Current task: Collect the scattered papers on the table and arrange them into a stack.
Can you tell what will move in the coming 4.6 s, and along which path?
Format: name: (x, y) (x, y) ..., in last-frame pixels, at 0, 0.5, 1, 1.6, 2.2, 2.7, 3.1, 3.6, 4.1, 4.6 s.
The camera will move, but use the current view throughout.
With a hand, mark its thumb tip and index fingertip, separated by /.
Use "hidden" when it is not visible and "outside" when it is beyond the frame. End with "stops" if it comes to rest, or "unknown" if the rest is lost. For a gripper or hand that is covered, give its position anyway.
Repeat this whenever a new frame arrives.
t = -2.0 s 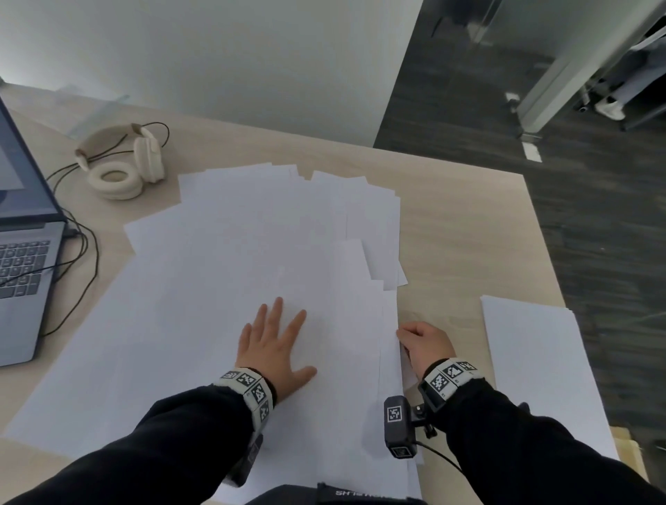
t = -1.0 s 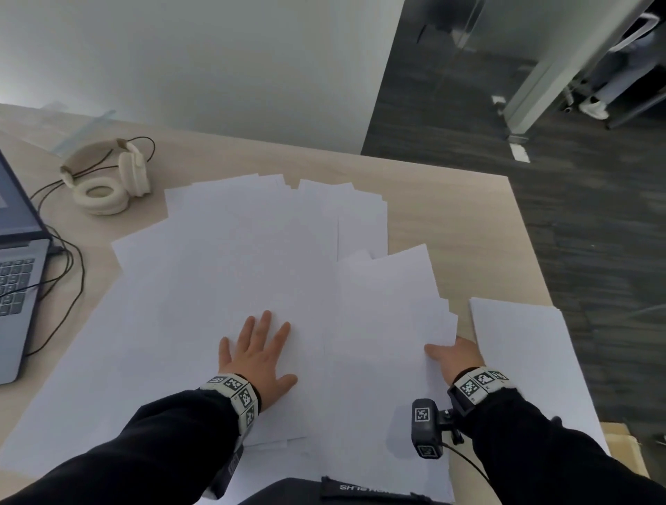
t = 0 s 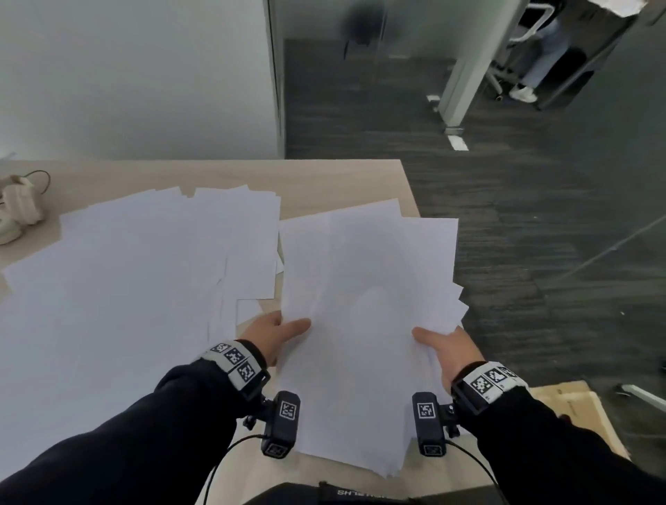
bunch of white paper sheets: (364, 333) (366, 293) (306, 303) (297, 300) (295, 313) (300, 320) (301, 316) (297, 315) (293, 311) (293, 308)
left hand: (314, 320)/(304, 318) (318, 297)/(318, 289) (264, 317)/(259, 305) (256, 317)/(250, 304) (252, 329)/(244, 303) (247, 345)/(241, 311) (256, 340)/(221, 278) (243, 324)/(244, 306) (247, 324)/(223, 276) (246, 327)/(237, 291)
right hand: (408, 327)/(416, 323) (408, 319)/(410, 306) (353, 318)/(351, 303) (344, 315)/(337, 302) (346, 330)/(335, 310) (353, 329)/(344, 301) (344, 328)/(344, 294) (353, 332)/(360, 337) (335, 327)/(331, 308) (330, 321)/(330, 311)

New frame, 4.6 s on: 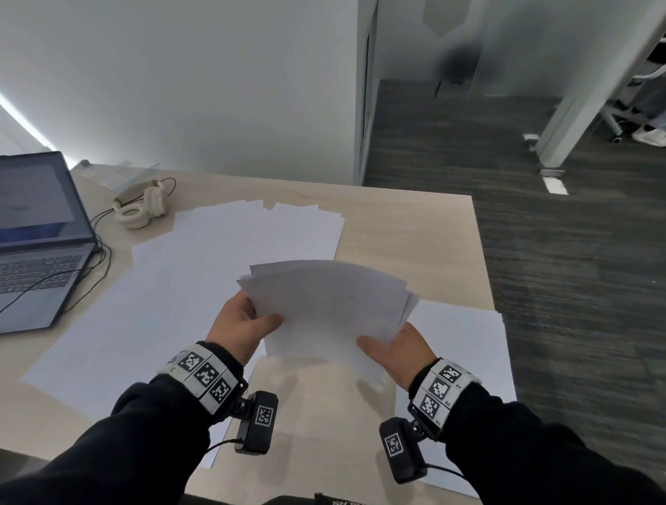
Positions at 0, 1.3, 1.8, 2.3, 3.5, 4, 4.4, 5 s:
bunch of white paper sheets: (327, 314) (330, 316) (332, 316) (331, 324) (367, 320) (442, 388) (450, 388) (449, 377)
left hand: (282, 319)/(283, 288) (278, 291)/(283, 277) (246, 264)/(275, 267) (286, 302)/(284, 282) (322, 312)/(326, 303) (398, 368)/(399, 349) (408, 361)/(396, 340) (284, 347)/(284, 348)
right hand: (360, 335)/(362, 326) (428, 267)/(375, 282) (423, 262)/(390, 279) (421, 271)/(378, 287) (418, 356)/(408, 338) (502, 413)/(491, 387) (512, 413)/(515, 397) (404, 350)/(409, 329)

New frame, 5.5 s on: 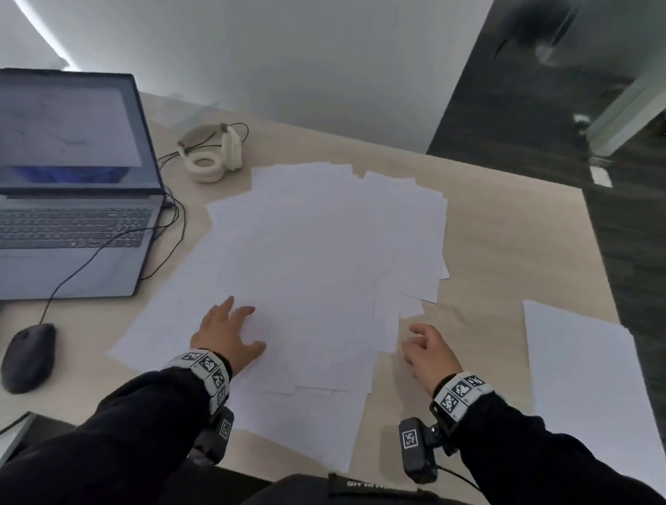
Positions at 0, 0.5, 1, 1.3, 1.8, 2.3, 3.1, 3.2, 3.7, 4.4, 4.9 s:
bunch of white paper sheets: (302, 312) (308, 323) (317, 328) (322, 313) (310, 314) (311, 303) (301, 309) (302, 309) (296, 304) (296, 315) (314, 321)
left hand: (263, 341)/(251, 306) (279, 369)/(276, 320) (287, 371)/(288, 317) (286, 359)/(295, 315) (259, 313)/(253, 296) (261, 306)/(249, 302) (247, 331)/(240, 334) (254, 327)/(247, 330) (240, 300)/(244, 312) (232, 320)/(235, 317) (255, 313)/(250, 316)
right hand: (406, 344)/(407, 327) (377, 350)/(383, 340) (370, 350)/(380, 336) (378, 341)/(386, 331) (367, 333)/(378, 326) (362, 327)/(365, 327) (368, 309)/(384, 298) (363, 310)/(378, 299) (332, 343)/(332, 314) (407, 293)/(442, 290) (392, 346)/(389, 338)

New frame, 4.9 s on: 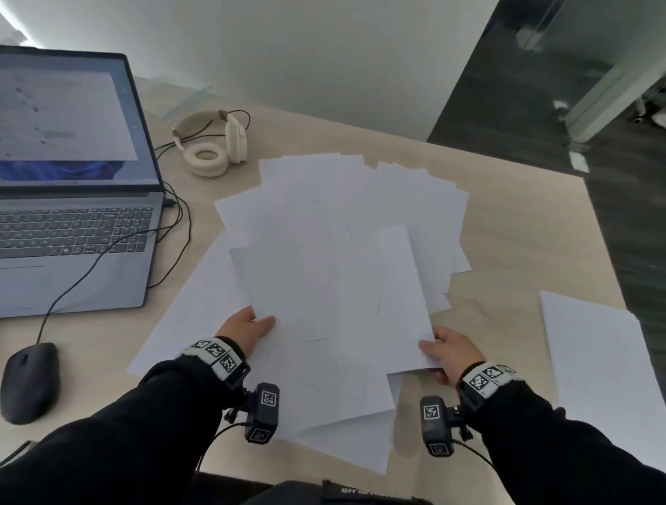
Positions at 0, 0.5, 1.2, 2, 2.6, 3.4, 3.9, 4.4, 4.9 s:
bunch of white paper sheets: (338, 323) (328, 323) (351, 302) (399, 231) (391, 276) (404, 297) (547, 352) (599, 394) (601, 391)
left hand: (279, 318)/(272, 321) (283, 326)/(272, 315) (294, 332)/(304, 298) (339, 238)/(338, 215) (349, 272)/(346, 237) (365, 297)/(367, 274) (519, 335)/(521, 321) (573, 376)/(569, 363) (600, 381)/(592, 367)
right hand: (420, 344)/(416, 336) (389, 341)/(385, 356) (394, 292)/(393, 289) (438, 258)/(444, 241) (440, 292)/(446, 261) (455, 337)/(441, 329) (619, 369)/(617, 351) outside/(664, 389) (654, 396)/(651, 373)

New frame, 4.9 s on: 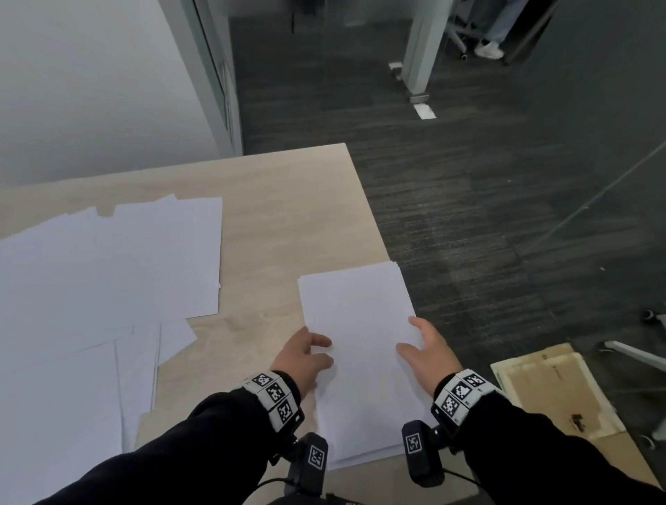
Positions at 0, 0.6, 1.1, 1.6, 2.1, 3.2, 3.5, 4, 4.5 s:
bunch of white paper sheets: (364, 359) (372, 335) stops
bunch of white paper sheets: hidden (136, 279) (120, 281) (79, 286) (84, 289) (98, 291) (89, 292) (118, 276) (206, 271)
left hand: (331, 360)/(331, 345) (136, 381)/(144, 369) (18, 360)/(2, 328) (68, 365)/(62, 324) (68, 360)/(61, 319) (78, 380)/(68, 322) (76, 380)/(66, 321) (77, 380)/(60, 322) (100, 360)/(100, 318)
right hand: (401, 346)/(407, 319) (253, 325)/(245, 314) (173, 318)/(185, 289) (137, 345)/(149, 314) (142, 308)/(168, 291) (172, 290)/(183, 281) (167, 293)/(162, 302) (186, 306)/(192, 304) (267, 310)/(265, 317)

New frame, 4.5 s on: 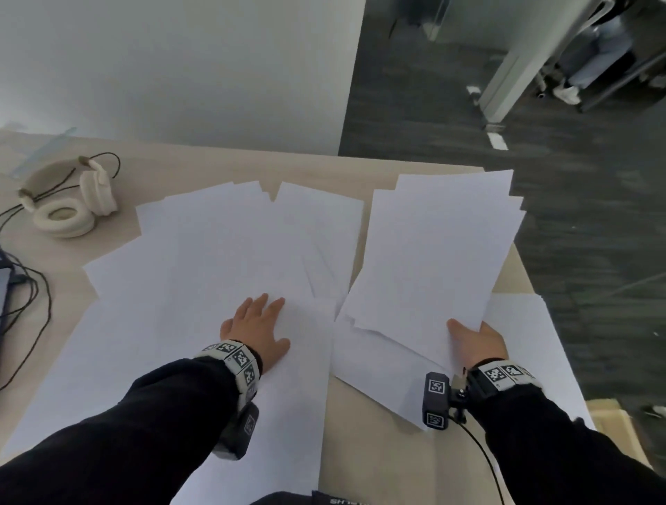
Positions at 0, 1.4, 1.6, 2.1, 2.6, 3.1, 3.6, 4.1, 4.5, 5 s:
bunch of white paper sheets: (432, 276) (503, 201) (484, 248) (471, 294) (498, 292) (452, 355) (461, 365) (455, 363) (491, 366) (538, 389)
left hand: (287, 334)/(281, 293) (431, 269)/(438, 244) (447, 298)/(420, 269) (442, 328)/(428, 307) (447, 343)/(433, 316) (405, 384)/(395, 358) (421, 394)/(405, 355) (413, 393)/(409, 374) (444, 374)/(447, 362) (485, 385)/(481, 367)
right hand: (453, 320)/(452, 327) (522, 353)/(516, 350) (525, 342)/(521, 335) (524, 344)/(512, 319) (525, 311)/(529, 288) (491, 358)/(486, 342) (490, 371)/(486, 348) (491, 382)/(498, 391) (538, 371)/(529, 364) (586, 395)/(577, 383)

